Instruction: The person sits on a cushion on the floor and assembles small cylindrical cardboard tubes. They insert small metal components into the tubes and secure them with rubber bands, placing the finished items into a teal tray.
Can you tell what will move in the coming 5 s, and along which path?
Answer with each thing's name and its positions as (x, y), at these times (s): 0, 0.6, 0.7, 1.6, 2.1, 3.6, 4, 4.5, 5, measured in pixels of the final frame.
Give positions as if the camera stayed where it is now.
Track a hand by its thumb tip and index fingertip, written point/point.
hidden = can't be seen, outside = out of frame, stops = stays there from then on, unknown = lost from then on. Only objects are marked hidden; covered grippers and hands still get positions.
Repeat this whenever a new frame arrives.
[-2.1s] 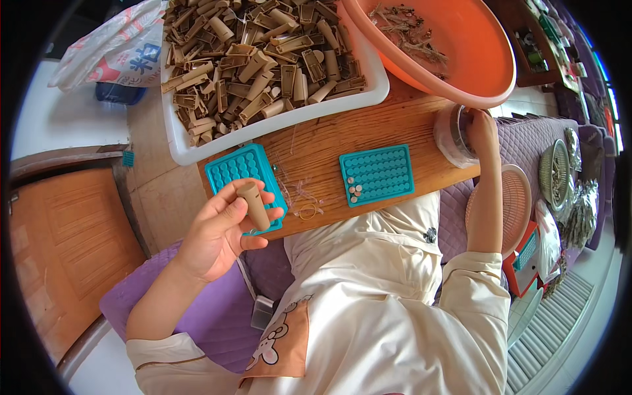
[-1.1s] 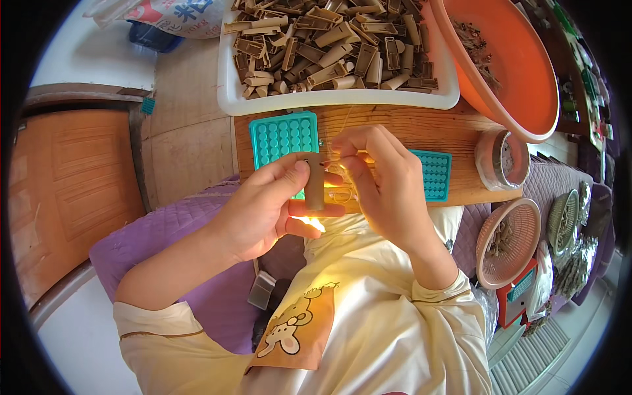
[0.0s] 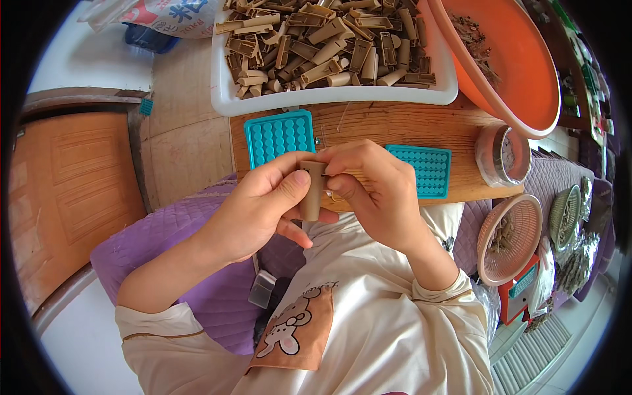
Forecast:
tan cork-shaped LED light: (312, 190) (337, 192) (343, 185) (466, 190) hidden hidden hidden hidden hidden
small LED module with wire string: hidden hidden hidden hidden hidden hidden hidden (533, 13) (448, 94)
left hand: (307, 163)/(325, 164) (327, 228)/(338, 225) (324, 225)/(332, 224) (338, 258)/(345, 198) (318, 250)/(331, 215) (283, 151)/(296, 155) (287, 161)/(296, 168) (292, 165)/(301, 172) (274, 160)/(302, 164)
right hand: (330, 178)/(336, 169) (356, 162)/(308, 191) (367, 179)/(313, 184) (461, 185)/(463, 174) (523, 176)/(524, 168) (494, 34)/(493, 31) (484, 50)/(487, 55) unknown

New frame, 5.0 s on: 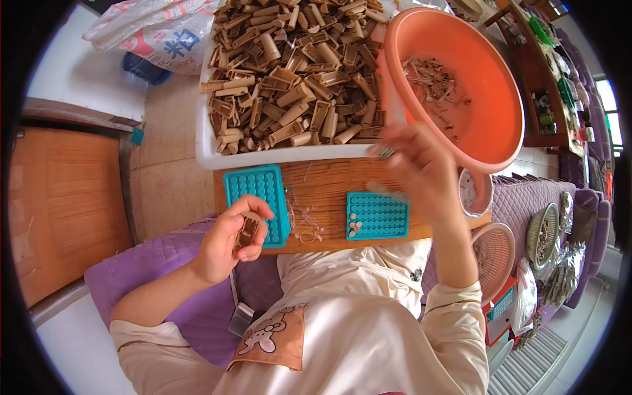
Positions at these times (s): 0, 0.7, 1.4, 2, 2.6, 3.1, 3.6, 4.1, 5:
tan half-tube shell: (247, 232) (256, 237) (251, 213) (246, 215) (254, 210) (276, 219) (277, 236) (286, 248) (286, 250)
small LED module with wire string: (385, 153) (274, 243) (253, 218) (245, 211) (253, 205) (275, 223) (277, 229) (287, 241) hidden
left hand: (243, 214)/(266, 216) (271, 263)/(261, 221) (255, 228)/(263, 192) (240, 218)/(248, 189) (242, 202)/(261, 186) (276, 230)/(283, 214) (277, 231)/(286, 218) (286, 245)/(296, 228) (288, 254)/(298, 237)
right hand: (388, 158)/(382, 133) (279, 251)/(283, 241) (274, 247)/(259, 226) (277, 235)/(288, 231) (281, 235)/(284, 203) (269, 230)/(274, 214) (288, 235)/(281, 225) (356, 213)/(357, 201) (297, 257)/(293, 254)

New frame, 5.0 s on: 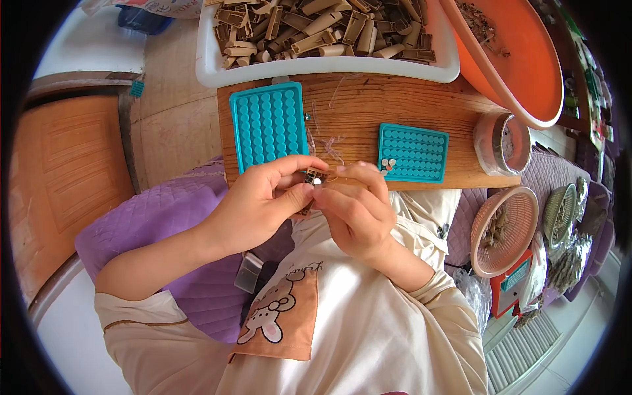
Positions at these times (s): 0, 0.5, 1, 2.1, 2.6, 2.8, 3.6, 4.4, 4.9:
tan half-tube shell: (311, 186) (306, 194) (313, 200) (303, 191) (312, 193) (314, 191) (306, 190) (296, 169) (283, 142)
silver button battery: (316, 182) (313, 187) (318, 193) (305, 189) hidden hidden hidden (300, 157) (283, 125)
silver button battery: hidden hidden hidden hidden hidden (348, 176) hidden hidden (285, 136)
left hand: (314, 190)/(326, 170) (305, 186)/(325, 179) (311, 193)/(329, 185) (302, 191)/(319, 182) (311, 195)/(328, 175) (312, 198)/(327, 177) (304, 201)/(314, 179) (305, 162)/(316, 146) (272, 129)/(291, 99)
right hand: (325, 195)/(322, 189) (414, 160)/(417, 150) (399, 161)/(399, 154) (391, 161)/(398, 145) (393, 152)/(395, 142) (359, 178)/(364, 168) (326, 201)/(324, 187) (342, 34)/(348, 27) (381, 59)/(399, 44)

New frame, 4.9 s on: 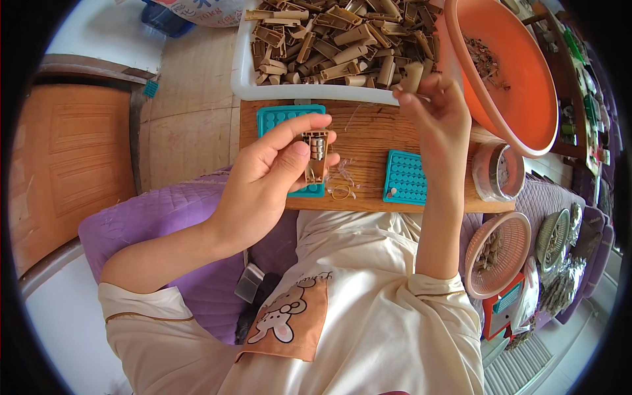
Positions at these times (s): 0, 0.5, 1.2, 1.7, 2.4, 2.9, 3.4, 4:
tan half-tube shell: (315, 157) (318, 143) (327, 147) (328, 153) (311, 175) (329, 195) (326, 188) (324, 187)
tan half-tube shell: (411, 78) (354, 144) (341, 149) (339, 158) (323, 177) (338, 198) (334, 191) (332, 190)
left hand: (309, 144)/(323, 121) (325, 162)/(328, 118) (331, 169)/(335, 129) (341, 184)/(338, 135) (332, 202)/(337, 168) (346, 212)/(337, 190) (337, 195)/(338, 190) (333, 187)/(337, 192)
right hand: (400, 94)/(415, 82) (343, 170)/(352, 140) (317, 172)/(331, 150) (316, 177)/(336, 160) (314, 212)/(320, 187) (502, 170)/(504, 162) (507, 160)/(507, 153) (515, 177)/(513, 164)

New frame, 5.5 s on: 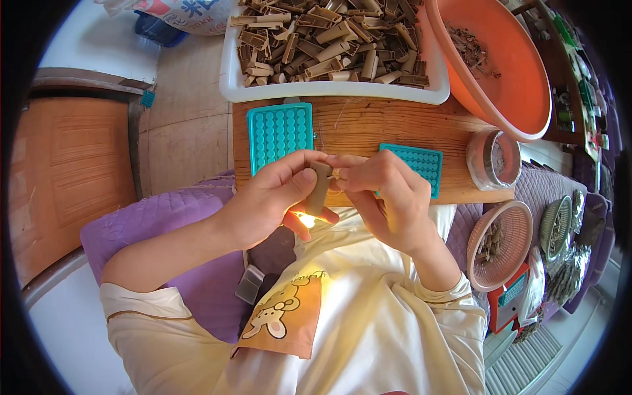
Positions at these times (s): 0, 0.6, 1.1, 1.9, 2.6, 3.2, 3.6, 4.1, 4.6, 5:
tan half-tube shell: (316, 188) (315, 185) (309, 178) (302, 173) (473, 216) hidden hidden hidden hidden hidden
left hand: (317, 164)/(334, 165) (314, 161)/(331, 157) (302, 159)/(324, 157) (294, 155)/(311, 156) (286, 173)/(287, 174) (276, 203)/(278, 201) (261, 174)/(273, 180) (248, 166)/(261, 170) (261, 186)/(262, 190) (274, 198)/(272, 207)
right hand: (347, 184)/(352, 181) (338, 180)/(343, 174) (328, 167)/(334, 150) (316, 164)/(325, 156) (476, 228)/(479, 216) (485, 197)/(489, 183) (281, 178)/(263, 175) (274, 170)/(255, 171) (276, 186)/(257, 188) (280, 192)/(262, 192)

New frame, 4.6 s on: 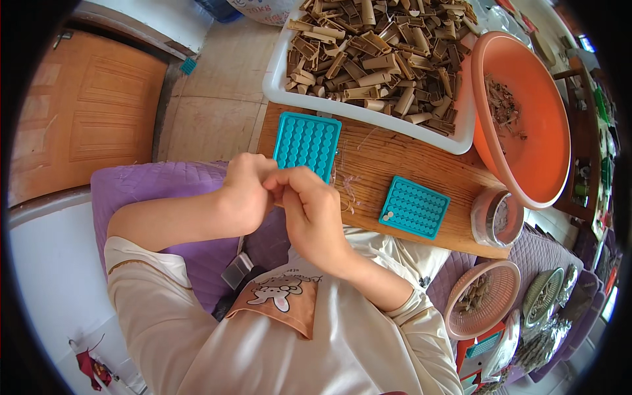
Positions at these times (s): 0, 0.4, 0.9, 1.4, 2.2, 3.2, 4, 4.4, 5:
left hand: (276, 183)/(276, 187) (285, 198)/(281, 205) (271, 171)/(261, 179) (260, 192)/(260, 194) (274, 205)/(271, 207) (261, 208)/(261, 214) (268, 211)/(266, 217) (273, 208)/(269, 216) (284, 195)/(289, 202)
right hand: (291, 189)/(274, 185) (293, 194)/(277, 189) (292, 194)/(275, 187) (276, 242)/(260, 232) (287, 214)/(297, 183) (282, 214)/(288, 209) (278, 212)/(281, 201) (281, 213)/(277, 207) (270, 217)/(271, 204)

